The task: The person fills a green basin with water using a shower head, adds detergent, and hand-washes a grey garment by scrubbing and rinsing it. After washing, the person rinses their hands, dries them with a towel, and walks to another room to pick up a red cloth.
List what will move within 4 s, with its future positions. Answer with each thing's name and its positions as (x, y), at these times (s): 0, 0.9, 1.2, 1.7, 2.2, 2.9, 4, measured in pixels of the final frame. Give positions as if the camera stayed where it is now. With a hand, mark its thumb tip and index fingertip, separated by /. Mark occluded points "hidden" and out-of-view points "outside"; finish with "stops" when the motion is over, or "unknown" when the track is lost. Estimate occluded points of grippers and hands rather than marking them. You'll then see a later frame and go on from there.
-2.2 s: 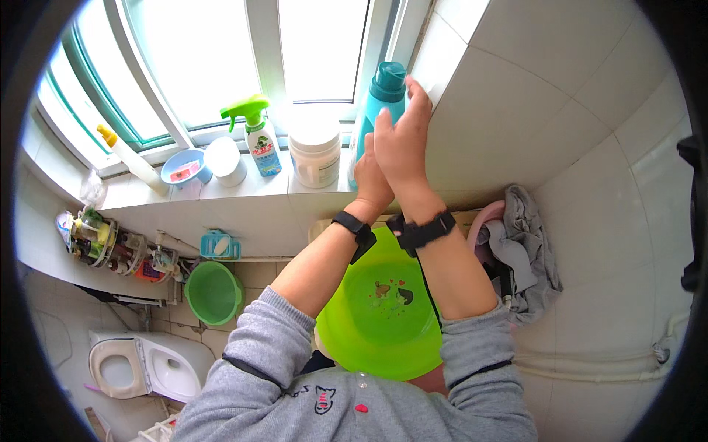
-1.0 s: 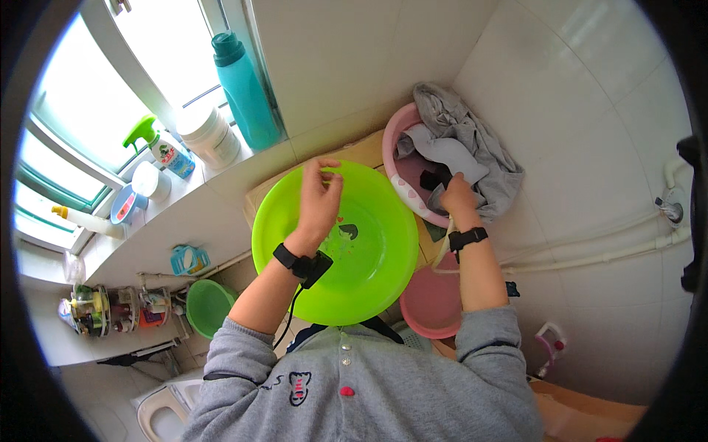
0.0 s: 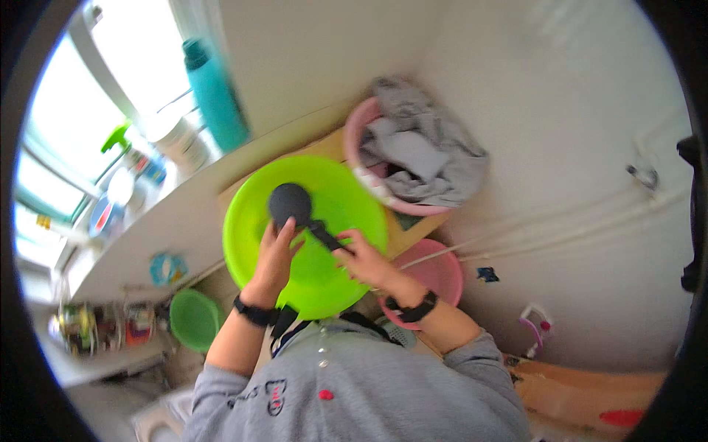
black shower head: (303, 218) (411, 227) (471, 222) (359, 218) (337, 222) (333, 221) (316, 242)
left hand: (292, 223)/(288, 212) (415, 238)/(419, 244) (466, 233)/(468, 244) (368, 224)/(374, 227) (344, 222)/(353, 226) (334, 219)/(351, 226) (253, 240)/(262, 235)
right hand: (333, 254)/(337, 237) (633, 173)/(623, 155) (632, 168)/(622, 152) (632, 170)/(626, 153) (632, 170)/(631, 155) (356, 242)/(363, 228) (331, 272)/(333, 263)

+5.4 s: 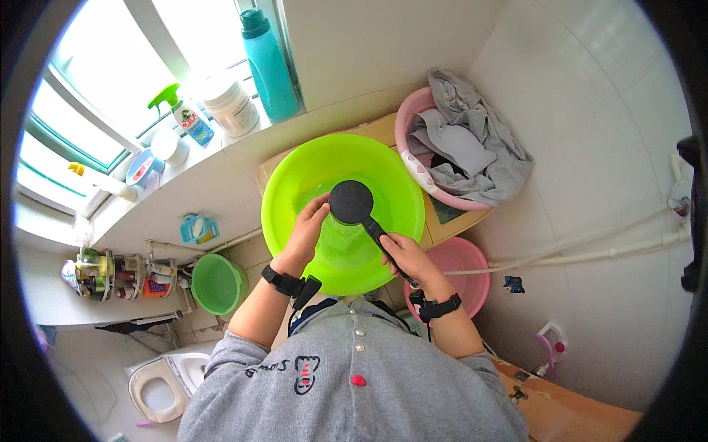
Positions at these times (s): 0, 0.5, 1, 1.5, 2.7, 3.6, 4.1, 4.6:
black shower head: (367, 221) (365, 223) (364, 221) (363, 211) (361, 194) (368, 199) stops
left hand: (327, 205)/(332, 194) (327, 209)/(328, 197) (325, 225)/(322, 194) (361, 240)/(362, 228) (377, 203)/(387, 206) (379, 207)/(390, 209) stops
right hand: (380, 237)/(377, 248) (381, 239)/(378, 249) (379, 238)/(376, 248) (379, 242)/(385, 230) (573, 197)/(562, 181) (671, 194)/(668, 180) (670, 199)/(667, 184) (605, 185)/(596, 171)

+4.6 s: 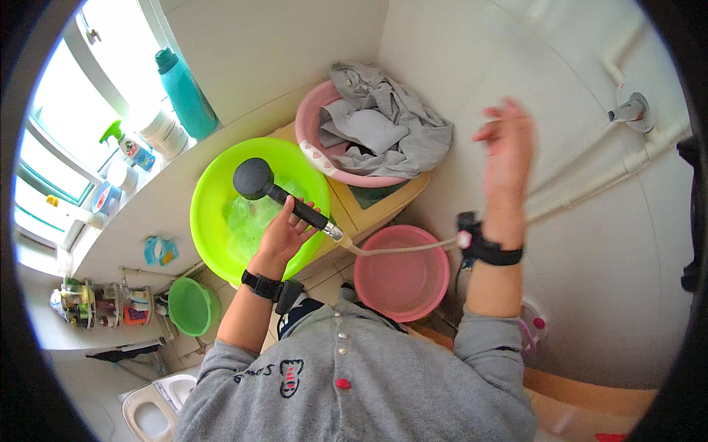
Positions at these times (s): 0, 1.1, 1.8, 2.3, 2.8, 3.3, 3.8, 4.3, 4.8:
black shower head: (274, 192) (276, 202) (280, 206) (272, 219) (285, 207) (286, 202) (274, 211) stops
left hand: (288, 198)/(300, 201) (225, 211)/(234, 210) (206, 212)/(214, 207) (209, 213)/(213, 209) (220, 220)/(222, 214) (222, 226)/(222, 219) (224, 228)/(224, 217) (240, 224)/(231, 203) (240, 224)/(230, 204)
right hand: (512, 111)/(502, 103) (299, 241)/(302, 218) (302, 238)/(305, 222) (299, 246)/(300, 232) (309, 238)/(310, 224) (307, 235)/(309, 221) (297, 240)/(300, 224) (294, 243)/(297, 228) (296, 237)/(297, 228)

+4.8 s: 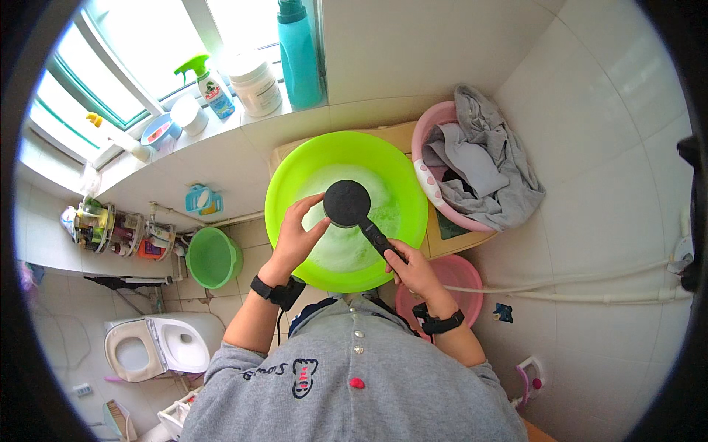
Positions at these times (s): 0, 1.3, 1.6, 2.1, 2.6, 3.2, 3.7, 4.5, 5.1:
black shower head: (363, 222) (365, 234) (373, 226) (363, 224) (370, 226) (365, 223) (349, 230) (361, 224) (361, 223)
left hand: (328, 223)/(322, 197) (325, 236)/(320, 212) (322, 239)/(327, 206) (303, 231)/(315, 199) (310, 234)/(323, 205) (302, 228)/(319, 200) (288, 223)/(300, 209) (304, 225)/(315, 201) (305, 226)/(316, 200)
right hand: (383, 254)/(382, 242) (391, 264)/(386, 254) (397, 261)/(398, 247) (388, 256)/(383, 241) (395, 255)/(392, 244) (390, 253)/(384, 244) (377, 255)/(369, 248) (384, 255)/(380, 244) (383, 256)/(380, 244)

